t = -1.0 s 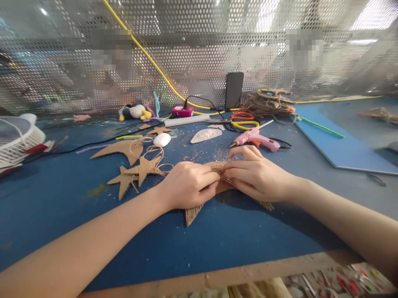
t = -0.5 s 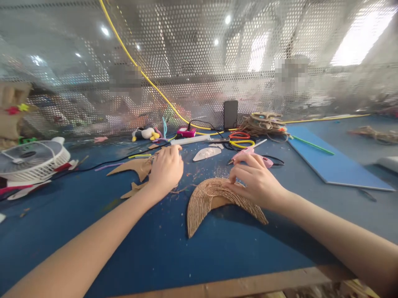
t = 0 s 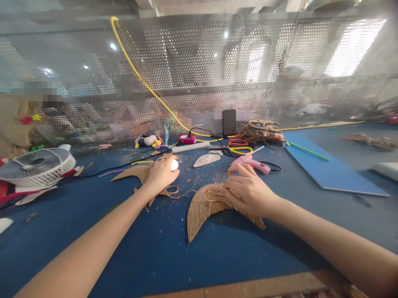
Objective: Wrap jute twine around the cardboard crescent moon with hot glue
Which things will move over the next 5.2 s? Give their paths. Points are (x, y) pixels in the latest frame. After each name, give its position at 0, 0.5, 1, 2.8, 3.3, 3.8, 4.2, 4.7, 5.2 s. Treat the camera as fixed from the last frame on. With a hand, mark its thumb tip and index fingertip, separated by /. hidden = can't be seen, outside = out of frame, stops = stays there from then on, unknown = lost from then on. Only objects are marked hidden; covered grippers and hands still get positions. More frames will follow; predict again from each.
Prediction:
white earbud case: (173, 165) (204, 163) (216, 172) (184, 160) (184, 161) (185, 163) (182, 162) (182, 164) (179, 165)
left hand: (176, 170)/(176, 160) (201, 163)/(199, 155) (219, 179)/(211, 173) (186, 161)/(178, 164) (186, 162)/(179, 164) (185, 163)/(181, 164) (184, 161)/(180, 164) (184, 164)/(178, 159) (190, 171)/(194, 163)
right hand: (225, 190)/(228, 195) (219, 185)/(218, 179) (223, 174)/(218, 177) unknown

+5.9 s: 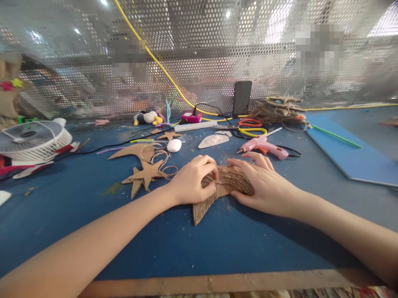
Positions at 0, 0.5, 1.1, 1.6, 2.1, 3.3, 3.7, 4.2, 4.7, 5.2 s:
twine-covered cardboard crescent moon: (226, 178) (229, 173) (231, 173) (232, 173) (231, 173) (233, 175) (233, 175) (234, 176) (235, 178) (233, 174)
pink hot glue gun: (262, 146) (262, 146) (258, 144) (260, 135) (250, 141) (244, 150) (245, 149) (246, 150) (246, 154) (250, 143)
left hand: (213, 183)/(217, 181) (217, 179)/(216, 180) (213, 176)/(218, 175) (210, 174)/(217, 181) (214, 173)/(223, 176) (214, 173)/(224, 175) (214, 172)/(223, 175) (214, 173)/(223, 176) (213, 173)/(222, 176) (220, 187)/(218, 175)
right hand: (235, 191)/(228, 163) (239, 171)/(239, 153) (260, 150)/(270, 153) (262, 143)/(272, 147) (252, 155)/(260, 150) (252, 157)/(250, 150) (252, 155)/(251, 150) (254, 153)/(251, 149) (255, 155)/(249, 146) (254, 153)/(253, 142)

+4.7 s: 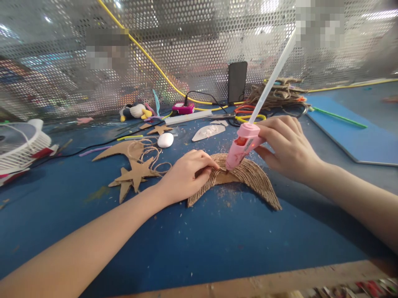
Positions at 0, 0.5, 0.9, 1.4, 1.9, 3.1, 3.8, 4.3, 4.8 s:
pink hot glue gun: (245, 143) (248, 131) (249, 128) (255, 127) (254, 136) (259, 136) stops
left hand: (209, 168)/(219, 170) (217, 183)/(215, 169) (213, 184)/(218, 165) (211, 185)/(222, 169) (213, 174)/(219, 173) (216, 177)/(222, 178) stops
right hand: (254, 144)/(248, 135) (253, 143)/(252, 129) (253, 140)/(254, 124) (258, 139)/(260, 131) (252, 142)/(246, 129) (241, 177)/(230, 179) stops

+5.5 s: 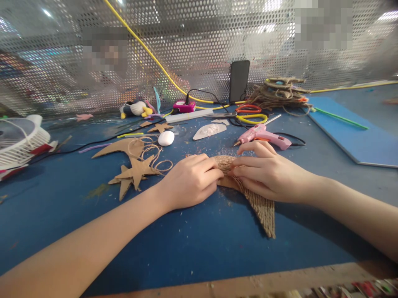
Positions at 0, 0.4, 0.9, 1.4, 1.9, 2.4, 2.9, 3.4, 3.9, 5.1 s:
right hand: (241, 178)/(233, 179) (241, 178)/(238, 182) (242, 178)/(235, 180) (240, 175)/(230, 174) (239, 182)/(234, 184) (237, 182)/(234, 183) (230, 183)/(226, 179) (239, 167)/(234, 168) (237, 171)/(234, 165) (256, 141)/(256, 138)

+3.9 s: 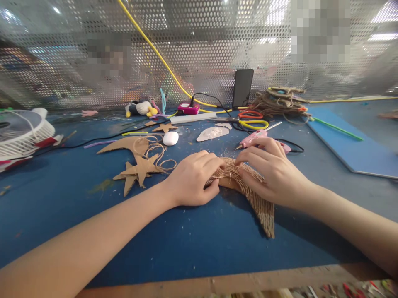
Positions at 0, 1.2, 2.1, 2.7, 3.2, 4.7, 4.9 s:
pink hot glue gun: (257, 138) (260, 140) (261, 130) (251, 141) (246, 147) stops
left hand: (216, 179)/(222, 171) (223, 173)/(219, 173) (217, 171)/(217, 173) stops
right hand: (240, 173)/(237, 167) (259, 145)/(258, 142) (261, 137)/(267, 141) (254, 151)/(259, 146) (252, 155)/(258, 154) (255, 151)/(256, 150) (255, 150)/(255, 147)

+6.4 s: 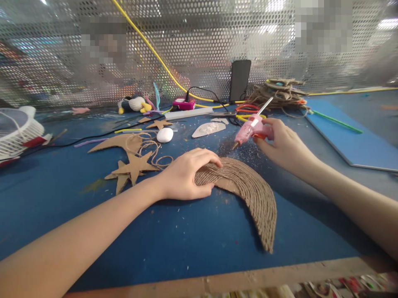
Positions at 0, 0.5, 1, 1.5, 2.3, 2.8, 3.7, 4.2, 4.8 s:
pink hot glue gun: (252, 129) (255, 134) (260, 136) stops
left hand: (210, 184)/(223, 169) (209, 179)/(222, 170) (209, 177)/(220, 169) (213, 170)/(213, 172) (212, 176)/(214, 179) (211, 176)/(213, 179) (213, 172)/(217, 175) stops
right hand: (255, 139)/(259, 123) (257, 141)/(261, 125) (243, 168)/(228, 165) (241, 169)/(229, 166) (243, 174)/(226, 174) (242, 174)/(225, 172) (242, 176)/(223, 172) stops

